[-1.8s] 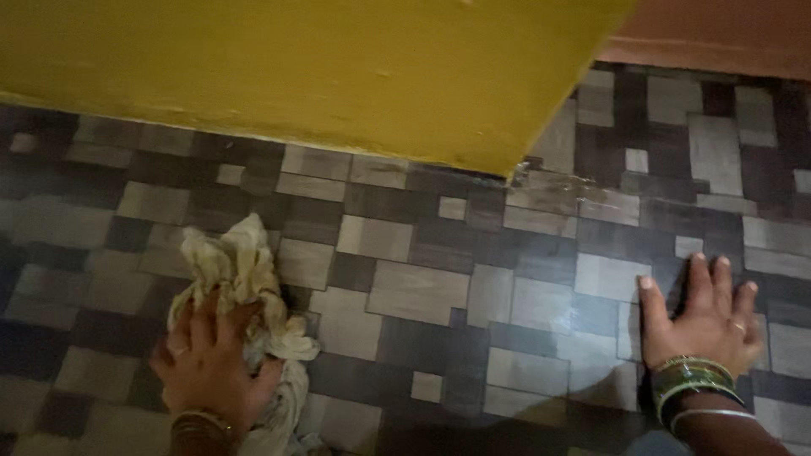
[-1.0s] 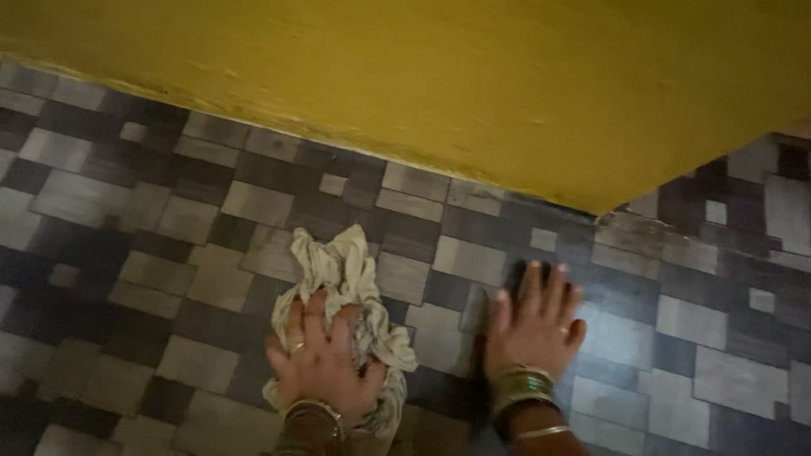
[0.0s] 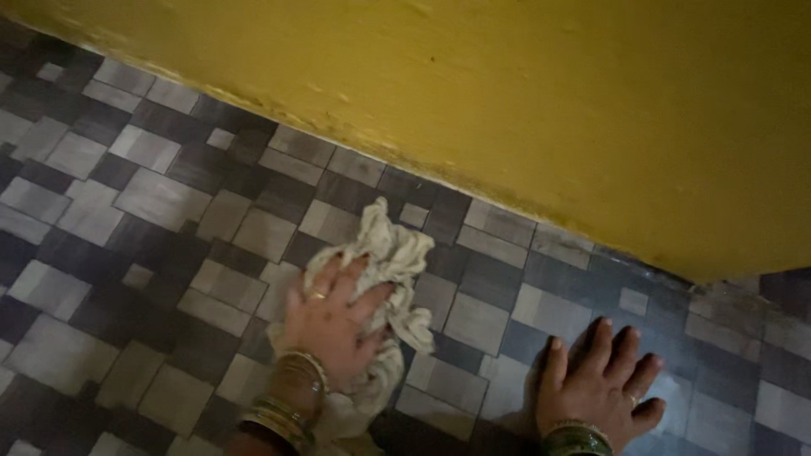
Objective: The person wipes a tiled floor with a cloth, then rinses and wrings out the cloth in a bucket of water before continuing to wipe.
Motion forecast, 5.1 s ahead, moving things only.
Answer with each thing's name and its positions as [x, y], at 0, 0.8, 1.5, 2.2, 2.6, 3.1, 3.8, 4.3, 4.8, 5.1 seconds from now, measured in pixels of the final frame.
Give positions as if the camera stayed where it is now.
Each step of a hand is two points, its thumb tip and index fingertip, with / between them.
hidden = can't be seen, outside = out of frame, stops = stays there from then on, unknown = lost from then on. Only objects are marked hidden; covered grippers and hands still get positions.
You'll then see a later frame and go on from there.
off-white cleaning cloth: [367, 310] [222, 173] [349, 200] [346, 224] [219, 192] [185, 246] [292, 300] [376, 321] [391, 303] [398, 295]
left hand: [382, 332]/[391, 279] [239, 153]/[212, 124] [399, 210]/[377, 169] [364, 228]/[369, 179] [215, 170]/[192, 129] [178, 255]/[132, 219] [312, 346]/[288, 289] [376, 365]/[369, 317] [396, 359]/[384, 298] [407, 346]/[391, 294]
right hand: [559, 341]/[613, 324] [537, 333]/[589, 320] [511, 327]/[520, 314] [517, 335]/[524, 310] [533, 317]/[582, 306] [527, 314]/[588, 306] [516, 305]/[584, 293] [515, 306]/[585, 293] [520, 294]/[592, 272] [528, 337]/[578, 297]

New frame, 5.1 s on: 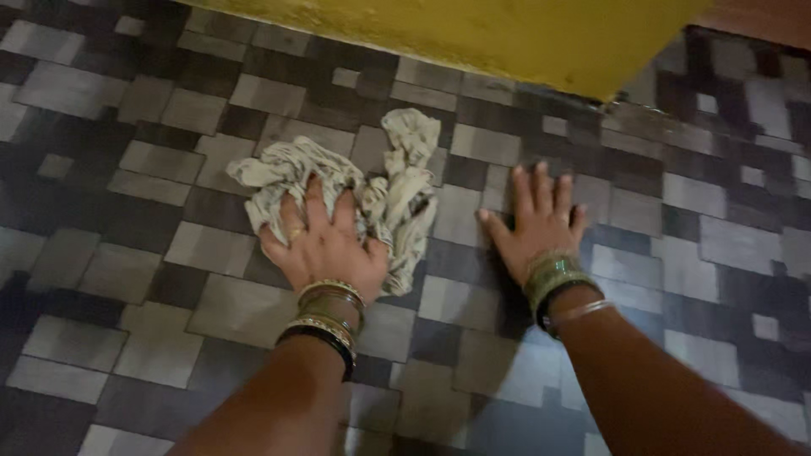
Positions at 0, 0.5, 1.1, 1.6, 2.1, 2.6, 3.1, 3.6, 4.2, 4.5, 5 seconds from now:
off-white cleaning cloth: [348, 196] [345, 187] [442, 270] [426, 260] [470, 266] [654, 309] [640, 334] [414, 354] [605, 407] [699, 438] [677, 429]
left hand: [368, 244]/[342, 198] [370, 233]/[352, 187] [412, 293]/[403, 217] [359, 315]/[333, 261] [317, 299]/[296, 246] [325, 291]/[296, 243] [321, 292]/[290, 246] [304, 301]/[287, 247] [312, 289]/[295, 234] [355, 314]/[323, 254] outside/[300, 360]
right hand: [482, 214]/[520, 170] [527, 286]/[549, 241] [544, 259]/[547, 224] [418, 268]/[446, 204] [446, 292]/[479, 246] [636, 333]/[691, 310] [609, 367]/[655, 334] [350, 430]/[375, 352] outside/[594, 405] outside/[693, 429] [629, 448]/[684, 417]

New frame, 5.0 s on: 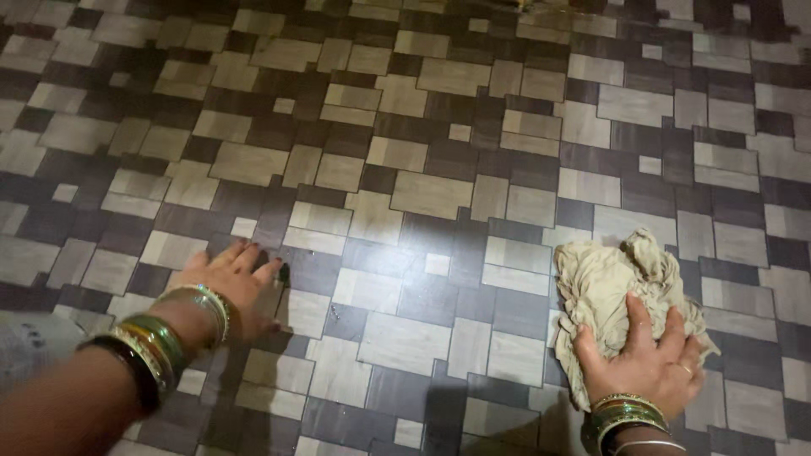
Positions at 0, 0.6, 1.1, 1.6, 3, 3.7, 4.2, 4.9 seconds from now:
off-white cleaning cloth: [626, 310] [627, 284] [631, 256] [438, 280] [164, 301] [185, 321] [202, 330] [218, 324]
white bucket with yellow label: [28, 352] [28, 352] [28, 352] [28, 352] [28, 352] outside outside outside
left hand: [279, 326]/[276, 260] [223, 338]/[137, 330] [217, 343]/[123, 338] [222, 347]/[134, 341] [180, 365]/[88, 364] outside outside outside
right hand: [582, 332]/[633, 300] [588, 312]/[644, 290] [606, 284]/[656, 268] [387, 318]/[441, 261] [188, 374]/[144, 321] [200, 392]/[160, 336] [219, 403]/[174, 347] [237, 398]/[196, 342]

